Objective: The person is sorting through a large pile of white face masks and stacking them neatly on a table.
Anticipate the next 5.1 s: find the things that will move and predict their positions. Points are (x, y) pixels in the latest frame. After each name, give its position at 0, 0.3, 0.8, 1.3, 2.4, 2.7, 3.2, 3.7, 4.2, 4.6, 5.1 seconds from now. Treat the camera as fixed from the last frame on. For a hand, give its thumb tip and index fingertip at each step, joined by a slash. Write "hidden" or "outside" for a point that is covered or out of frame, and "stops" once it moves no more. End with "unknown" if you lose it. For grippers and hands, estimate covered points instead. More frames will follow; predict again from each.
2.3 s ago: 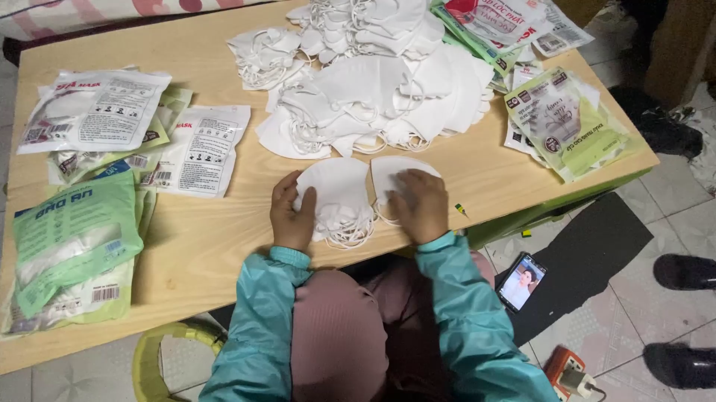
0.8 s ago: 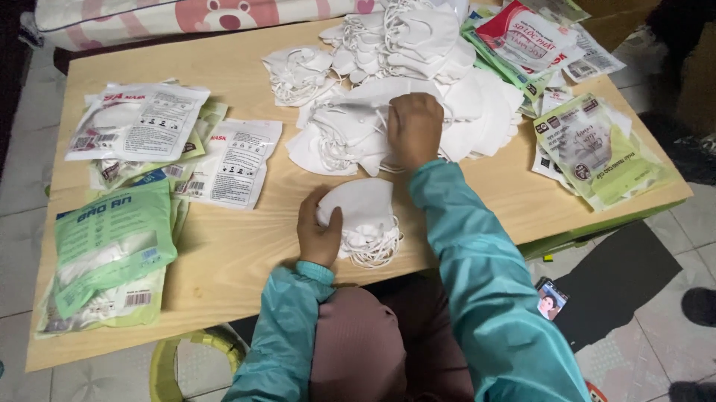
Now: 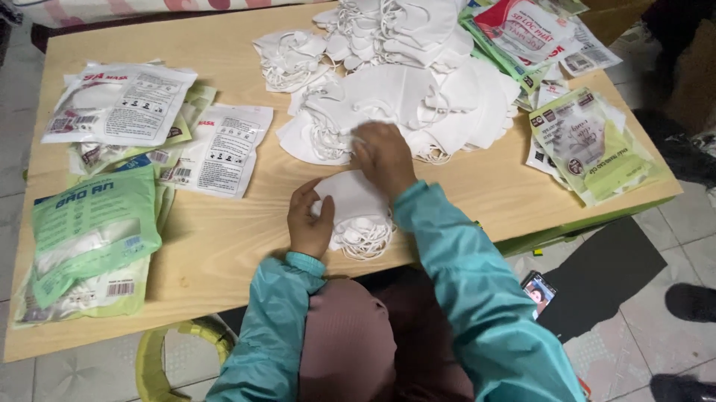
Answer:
small bunch of white face masks: (378, 103) (375, 101) (396, 151) (393, 152) (406, 156) (406, 156) (402, 170) stops
left hand: (330, 199)/(325, 204) (330, 199)/(324, 202) (330, 200)/(323, 201) (332, 202)/(326, 202) (312, 195)/(333, 187) (343, 203)/(340, 203) (334, 204)/(335, 209) (334, 204)/(338, 190) (332, 199)/(338, 194) (331, 199)/(337, 193) (330, 198)/(337, 200)
right hand: (356, 145)/(354, 134) (349, 131)/(351, 122) (455, 159)/(453, 150) (380, 172)/(387, 142) (379, 191)/(384, 167) (385, 182)/(389, 168) (418, 161)/(441, 143) (473, 137)/(473, 134) (390, 171)/(386, 166) (383, 180)/(382, 169) (402, 174)/(400, 169)

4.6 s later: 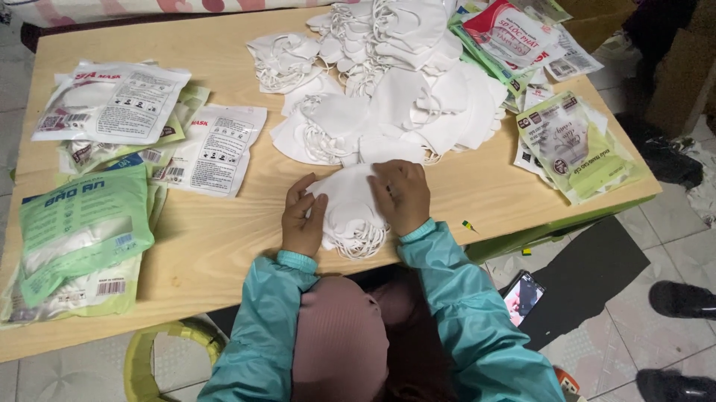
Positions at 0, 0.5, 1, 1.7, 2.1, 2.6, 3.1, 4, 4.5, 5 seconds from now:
small bunch of white face masks: (392, 151) (392, 151) (392, 151) (397, 163) (438, 167) (449, 165) stops
right hand: (374, 177)/(373, 166) (392, 171)/(390, 166) (370, 179)/(369, 173) (405, 160)/(423, 145) (453, 166)/(473, 145) (470, 143)/(473, 139) (432, 153)/(448, 137) (464, 145)/(470, 142) (383, 171)/(382, 167) (448, 164)/(462, 155)

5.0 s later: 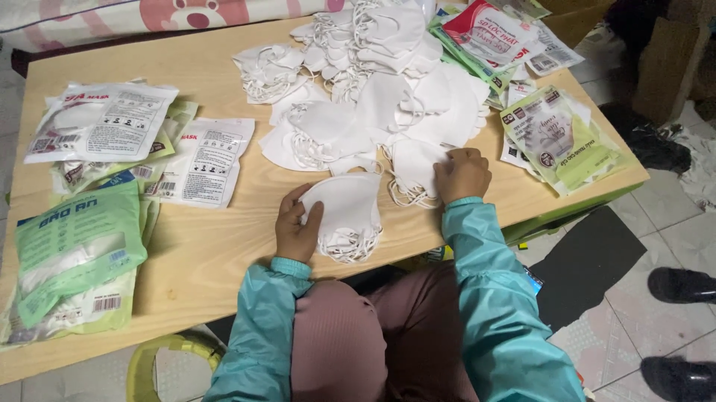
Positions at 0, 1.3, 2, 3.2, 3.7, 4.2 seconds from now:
left hand: (320, 205)/(319, 198) (321, 206)/(321, 199) (321, 205)/(320, 199) (322, 206)/(307, 182) (320, 206)/(318, 199) (320, 206)/(319, 201)
right hand: (437, 166)/(450, 156) (435, 165)/(446, 155) (377, 176)/(378, 169) (410, 158)/(413, 152) (405, 165)/(410, 156) (441, 158)/(448, 157)

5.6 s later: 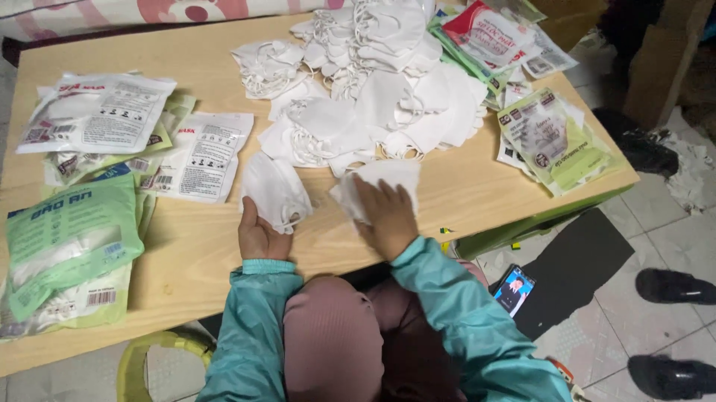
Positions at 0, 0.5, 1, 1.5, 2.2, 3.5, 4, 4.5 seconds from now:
stack of white face masks: (276, 192) (317, 204) (318, 210) (299, 164) (304, 172) (316, 184) (309, 180) (320, 193)
loose stack of white face masks: (378, 188) (384, 194) (396, 192) (415, 150) stops
left hand: (243, 194)/(258, 184) (296, 202)/(290, 185) (297, 209)/(306, 193) (277, 141)/(284, 143) (253, 160)/(260, 157) (296, 181)/(302, 160) (291, 166)/(293, 162) (300, 182)/(301, 169)
right hand: (358, 223)/(356, 177) (387, 184)/(390, 166) (397, 180)/(417, 154) (384, 125)/(385, 119) (351, 150)/(336, 137) (403, 184)/(410, 167) (388, 157)/(394, 146) (393, 156)/(406, 136)

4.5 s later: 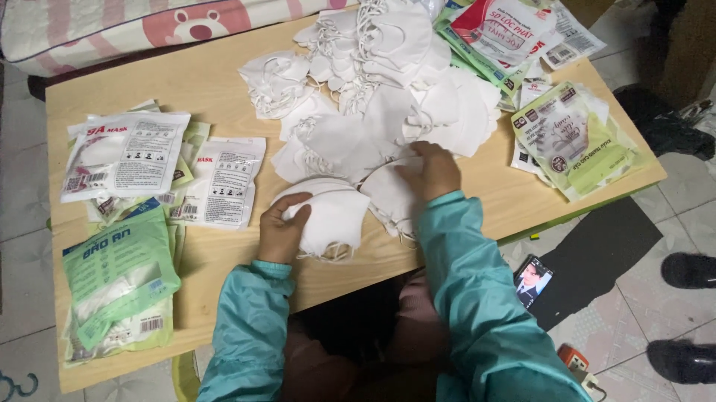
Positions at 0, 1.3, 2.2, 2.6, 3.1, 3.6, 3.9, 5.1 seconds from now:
stack of white face masks: (328, 217) (326, 212) (335, 219) (332, 219) (329, 219) (339, 222) (339, 216) (311, 228)
left hand: (308, 208)/(308, 195) (307, 207)/(304, 196) (320, 211)/(315, 195) (313, 212)/(317, 200) (307, 212)/(313, 201) (328, 206)/(322, 203) (318, 210)/(312, 202) (297, 223)/(309, 213)
right hand: (400, 171)/(413, 147) (414, 189)/(425, 170) (365, 186)/(372, 169) (423, 181)/(444, 160) (440, 152)/(452, 150) (359, 182)/(365, 173) (422, 183)/(439, 163) (345, 221)/(343, 160)

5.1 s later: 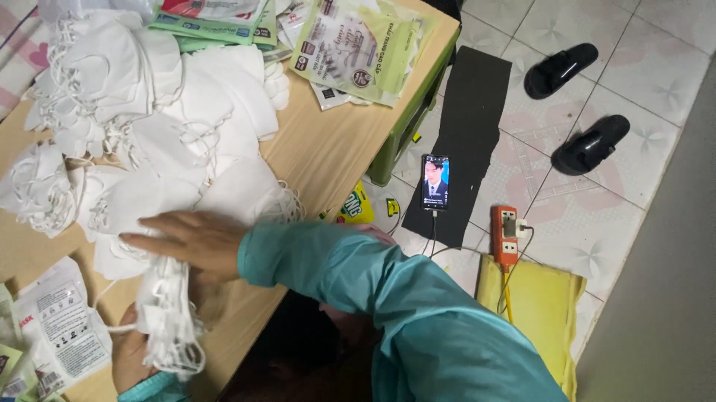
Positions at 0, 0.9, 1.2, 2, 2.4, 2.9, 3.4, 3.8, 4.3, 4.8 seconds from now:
stack of white face masks: (168, 313) (167, 297) (156, 289) (155, 292) (156, 295) (155, 301) (157, 296) (159, 296) (166, 301) (129, 305)
left hand: (151, 318)/(162, 297) (152, 328)/(130, 286) (110, 328)/(122, 284) (191, 299)/(102, 289) (176, 299)/(105, 297) (161, 297)/(139, 287) (163, 301)/(139, 290) (160, 304)/(140, 288) (182, 311)/(155, 301) (98, 315)/(102, 304)
right hand: (207, 272)/(129, 237) (210, 299)/(151, 243) (190, 269)/(171, 240) (178, 309)/(133, 248) (174, 312)/(140, 253) (182, 292)/(132, 247) (196, 281)/(139, 248) (194, 283)/(175, 265) (197, 283)/(160, 273) (159, 264)/(150, 254)

